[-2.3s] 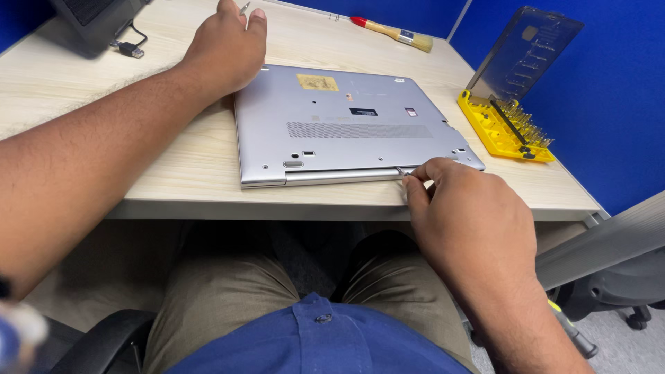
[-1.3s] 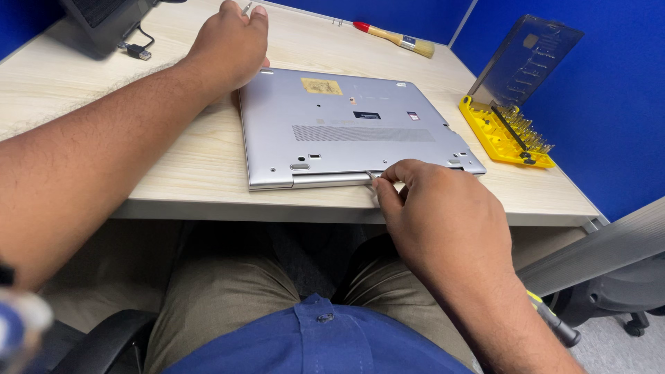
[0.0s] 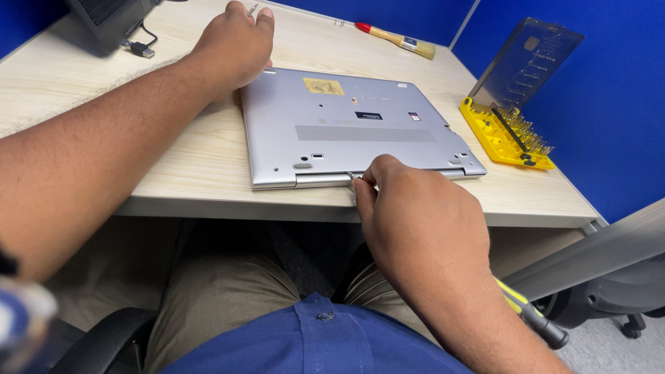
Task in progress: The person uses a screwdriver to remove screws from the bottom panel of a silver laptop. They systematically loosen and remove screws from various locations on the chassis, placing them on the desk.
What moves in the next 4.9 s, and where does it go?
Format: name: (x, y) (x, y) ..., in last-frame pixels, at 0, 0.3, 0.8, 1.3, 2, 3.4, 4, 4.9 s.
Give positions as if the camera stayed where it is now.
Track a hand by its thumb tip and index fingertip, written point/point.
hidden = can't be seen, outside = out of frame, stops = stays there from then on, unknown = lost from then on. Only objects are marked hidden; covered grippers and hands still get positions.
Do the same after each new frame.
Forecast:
yellow and black screwdriver: (509, 295) (515, 302) (520, 300) (503, 297) (336, 176) (516, 297) (312, 194) (312, 193)
left hand: (264, 13)/(245, 22) (265, 14)/(245, 22) (266, 13)/(242, 18) (268, 13)/(243, 19) (270, 14)/(244, 18) (273, 13)/(242, 14) (271, 13)/(239, 9) (274, 13)/(243, 12)
right hand: (358, 186)/(378, 189) (358, 184)/(378, 189) (358, 185)/(374, 184) (342, 184)/(366, 190) (343, 180)/(358, 199) (331, 190)/(359, 203) (317, 209)/(330, 210) (312, 203)/(331, 204)

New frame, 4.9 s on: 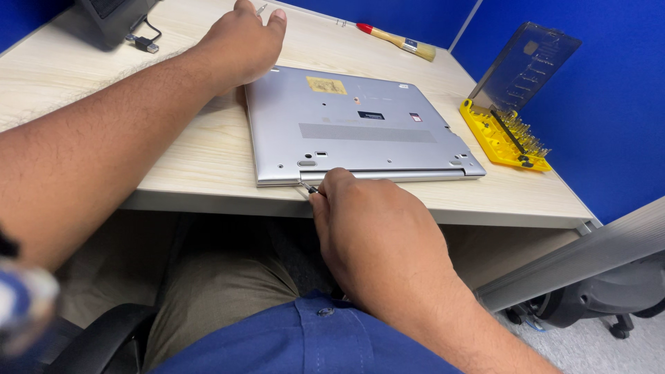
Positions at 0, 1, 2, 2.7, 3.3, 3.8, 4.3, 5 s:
silver laptop: (357, 125) (332, 127) (294, 108) stops
yellow and black screwdriver: (314, 189) (455, 231) (476, 206) (491, 212) (483, 233) (484, 222) (495, 192) (472, 194)
metal screwdriver bit: (262, 8) (234, 18) (155, 50) (154, 53) (152, 54) (152, 54) (154, 55) (171, 56)
left hand: (277, 14)/(246, 13) (247, 30)/(213, 23) (229, 153)/(135, 65) (235, 158)/(138, 62) (235, 157)/(136, 66) (235, 154)/(139, 60) (238, 157)/(143, 68) (244, 165)/(151, 62)
right hand: (314, 199)/(332, 200) (303, 203)/(315, 205) (362, 182)/(371, 177) (366, 184)/(373, 185) (360, 192)/(369, 187) (362, 185)/(371, 182) (367, 172)/(376, 167) (361, 174)/(368, 168)

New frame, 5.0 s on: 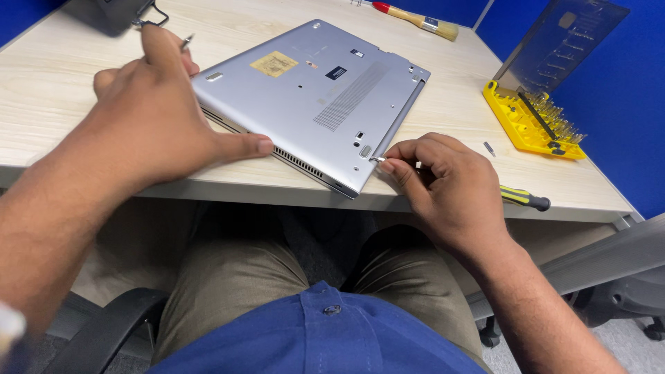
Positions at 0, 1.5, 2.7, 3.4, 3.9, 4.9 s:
silver laptop: (317, 99) (338, 92) (323, 134) stops
yellow and black screwdriver: (507, 193) (501, 182) (511, 194) (501, 201) (501, 205) (504, 212)
metal screwdriver bit: (186, 43) (379, 71) hidden hidden hidden hidden
left hand: (260, 157)/(168, 50) (383, 93)/(341, 109) (368, 107)/(384, 54) (367, 101)/(385, 50) (370, 101)/(388, 48) (371, 105)/(389, 44)

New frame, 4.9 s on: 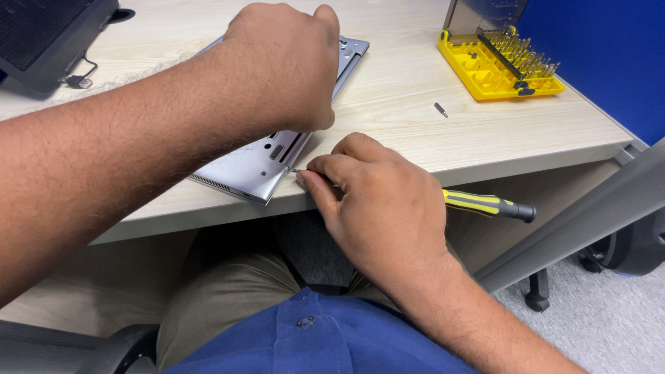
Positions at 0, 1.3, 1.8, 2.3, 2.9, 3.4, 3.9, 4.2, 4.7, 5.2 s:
silver laptop: (255, 151) (236, 100) (234, 101) (235, 105) (237, 107) (238, 105) stops
yellow and black screwdriver: (455, 199) (449, 194) (448, 193) (460, 199) (459, 210) (453, 224) (455, 229) (452, 228) stops
metal screwdriver bit: hidden (32, 77) (34, 90) (34, 93) (39, 95) (43, 96) (42, 94) (44, 97) (45, 98) (50, 100)
left hand: (295, 107)/(294, 34) (136, 166)/(51, 109) (149, 176)/(48, 117) (149, 176)/(49, 116) (151, 177)/(48, 120) (154, 176)/(48, 116) (156, 175)/(47, 114) (158, 178)/(49, 117) stops
right hand: (302, 178)/(321, 177) (296, 186)/(311, 179) (291, 186)/(307, 179) (296, 188)/(324, 191) (292, 196)/(310, 191) (283, 202)/(300, 197) (286, 206)/(305, 201) (282, 210)/(301, 200) (274, 216)/(295, 209) (274, 216)/(297, 205)

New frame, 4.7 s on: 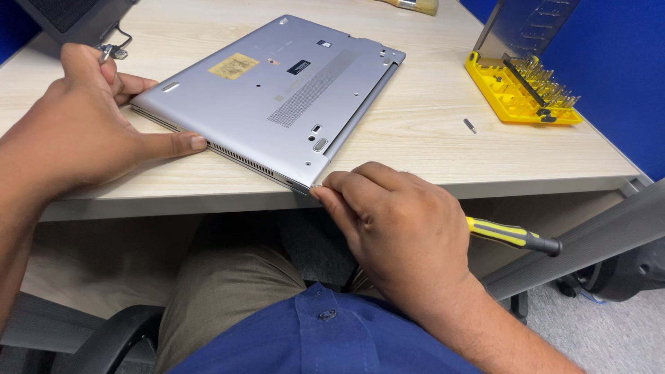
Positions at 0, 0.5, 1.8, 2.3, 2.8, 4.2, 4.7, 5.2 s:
silver laptop: (281, 91) (283, 91) (302, 95) (300, 90) (312, 76) (279, 79) (295, 80) (296, 77)
yellow and black screwdriver: (477, 226) (480, 225) (548, 261) (539, 259) (532, 232) (495, 97) (481, 81) (472, 84)
metal screwdriver bit: (106, 54) (109, 56) (170, 92) (169, 87) (183, 82) (77, 39) (125, 56) (131, 63)
left hand: (197, 148)/(101, 73) (199, 149)/(100, 70) (263, 160)/(166, 112) (258, 156)/(164, 105) (255, 150)/(189, 103) (139, 94)/(121, 90) (211, 123)/(141, 79) (223, 142)/(134, 87)
right hand: (317, 196)/(334, 192) (317, 195)/(337, 189) (400, 174)/(414, 183) (397, 175)/(417, 187) (392, 151)/(409, 155) (372, 123)/(375, 106) (370, 133)/(365, 120) (370, 135)/(373, 129)

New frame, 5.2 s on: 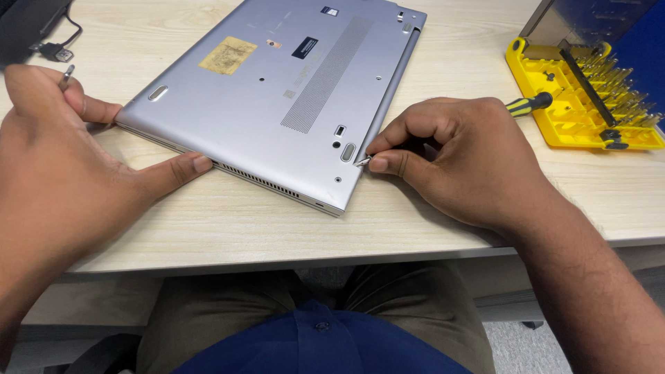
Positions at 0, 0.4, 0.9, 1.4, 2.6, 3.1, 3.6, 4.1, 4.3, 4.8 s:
silver laptop: (287, 79) (289, 87) (289, 87) (289, 87) (263, 103) (261, 112) (261, 115) (260, 123) stops
yellow and black screwdriver: (513, 108) (510, 115) (517, 128) (516, 126) (463, 174) (462, 180) (459, 181) (525, 205) (538, 250) (521, 289)
metal screwdriver bit: (66, 76) (158, 136) (330, 220) (345, 217) (263, 248) (263, 246) stops
left hand: (196, 165)/(77, 104) (221, 186)/(155, 174) (320, 226)/(294, 264) (334, 224)/(310, 252) (270, 250)/(249, 290) (270, 247)/(238, 310) (280, 232)/(239, 291) (285, 255)/(217, 275) (282, 261)/(204, 295) (267, 276)/(188, 299)
right hand: (375, 165)/(379, 155) (372, 164)/(376, 153) (371, 161)/(378, 151) (373, 160)/(377, 151) (310, 181)/(320, 170) (309, 184)/(318, 175) (304, 185)/(314, 175) (355, 187)/(362, 171) (342, 210)/(359, 199) (294, 265)/(320, 223)

